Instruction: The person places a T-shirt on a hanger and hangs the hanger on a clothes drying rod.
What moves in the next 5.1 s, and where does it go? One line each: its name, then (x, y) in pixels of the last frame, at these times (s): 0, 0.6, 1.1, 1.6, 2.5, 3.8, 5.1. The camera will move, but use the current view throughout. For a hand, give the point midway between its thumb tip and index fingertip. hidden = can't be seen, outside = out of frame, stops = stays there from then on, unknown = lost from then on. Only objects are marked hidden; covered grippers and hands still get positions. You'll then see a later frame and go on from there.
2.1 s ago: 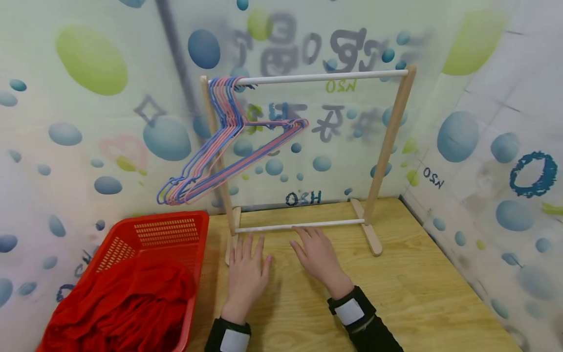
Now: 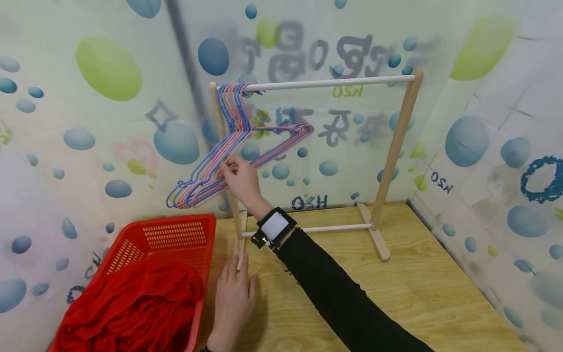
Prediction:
pink clothes hanger: (246, 152) (253, 153) (253, 157) (258, 149) (299, 191) (348, 230) (334, 236)
left hand: (258, 265) (261, 265) (259, 265) (259, 265) (256, 263) (233, 259) (168, 280)
right hand: (228, 166) (236, 156) (237, 151) (242, 146) (293, 206) (354, 244) (362, 245)

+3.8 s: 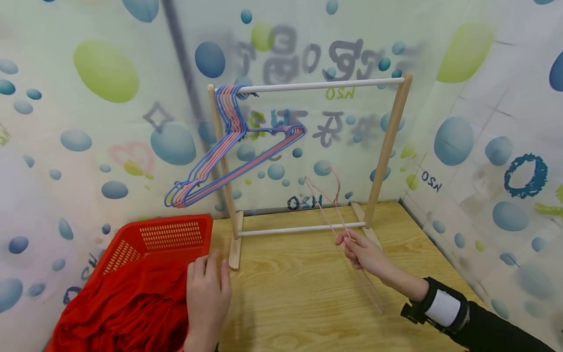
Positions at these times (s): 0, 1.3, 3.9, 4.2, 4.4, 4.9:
pink clothes hanger: (341, 227) (327, 233) (336, 243) (344, 239) (347, 237) (364, 229)
bright red T-shirt: (128, 307) (128, 307) (137, 300) (143, 290) (153, 275) (214, 239)
left hand: (229, 257) (165, 276) (122, 284) (139, 261) (145, 242) (195, 209)
right hand: (347, 241) (355, 242) (365, 251) (371, 248) (374, 247) (390, 239)

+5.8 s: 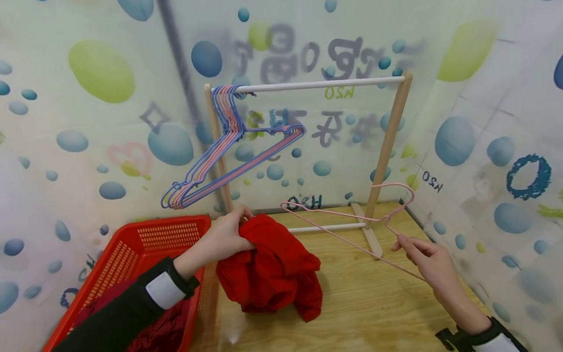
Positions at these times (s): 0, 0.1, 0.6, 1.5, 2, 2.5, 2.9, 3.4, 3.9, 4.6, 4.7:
pink clothes hanger: (374, 229) (373, 230) (369, 231) (360, 233) (361, 232) (362, 232) (370, 226) (374, 227) (371, 232) (368, 237) (368, 237)
bright red T-shirt: (268, 268) (269, 270) (267, 277) (270, 274) (273, 274) (270, 274) (261, 269) (256, 274) (255, 273) stops
left hand: (262, 233) (262, 237) (258, 252) (248, 243) (260, 258) (250, 239) (248, 216) (255, 217) (247, 219) (245, 215) (244, 214)

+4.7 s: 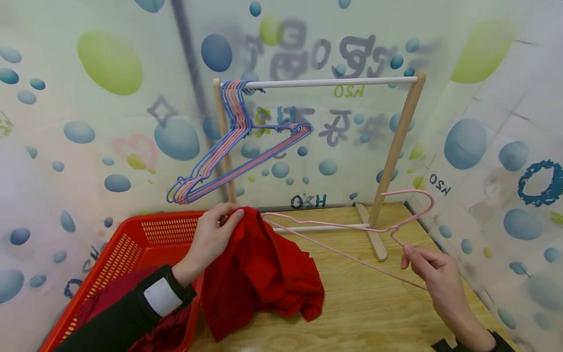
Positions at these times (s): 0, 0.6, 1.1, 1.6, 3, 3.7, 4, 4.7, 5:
pink clothes hanger: (376, 239) (374, 241) (372, 241) (364, 244) (356, 248) (349, 247) (346, 247) (338, 249) (335, 248)
bright red T-shirt: (257, 273) (256, 274) (258, 275) (262, 277) (267, 285) stops
left hand: (251, 212) (254, 214) (260, 220) (268, 232) (280, 251) (282, 251) stops
right hand: (411, 257) (411, 258) (406, 259) (397, 259) (385, 259) (378, 257) (374, 256) (365, 256) (362, 256)

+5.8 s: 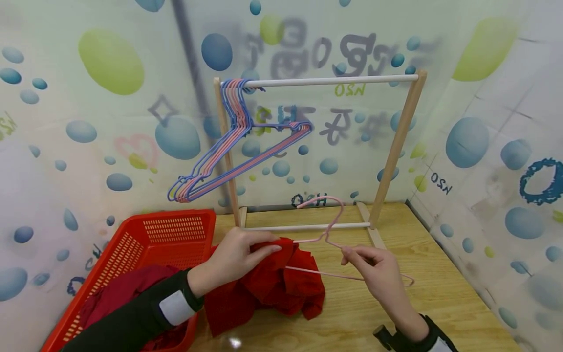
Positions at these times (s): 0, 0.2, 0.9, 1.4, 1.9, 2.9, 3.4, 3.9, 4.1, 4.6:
pink clothes hanger: (325, 246) (323, 246) (317, 246) (314, 247) (313, 246) (290, 212) (276, 203) (261, 189) (256, 186) (257, 191)
bright red T-shirt: (266, 283) (266, 282) (267, 281) (266, 282) (267, 281) (263, 269) (263, 266) (280, 262) (291, 260) (301, 257)
left hand: (288, 247) (289, 246) (294, 244) (295, 246) (296, 247) (277, 224) (267, 216) (253, 205) stops
right hand: (351, 254) (349, 254) (344, 253) (340, 253) (337, 253) (312, 273) (325, 259) (355, 233) (365, 220) (390, 207)

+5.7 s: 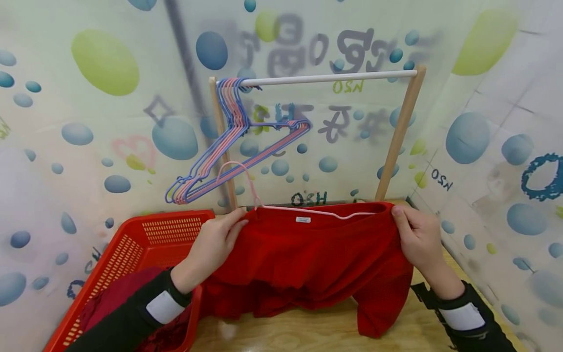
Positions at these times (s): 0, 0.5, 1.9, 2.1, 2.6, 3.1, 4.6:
pink clothes hanger: (262, 206) (266, 214) (274, 220) (275, 219) (276, 220) (279, 220) (289, 222)
bright red T-shirt: (305, 263) (302, 268) (297, 275) stops
left hand: (257, 220) (262, 228) (268, 234) (269, 234) (269, 234) (271, 235) (282, 238)
right hand: (399, 213) (382, 222) (349, 233) (345, 234) (339, 234) (332, 231) (319, 233)

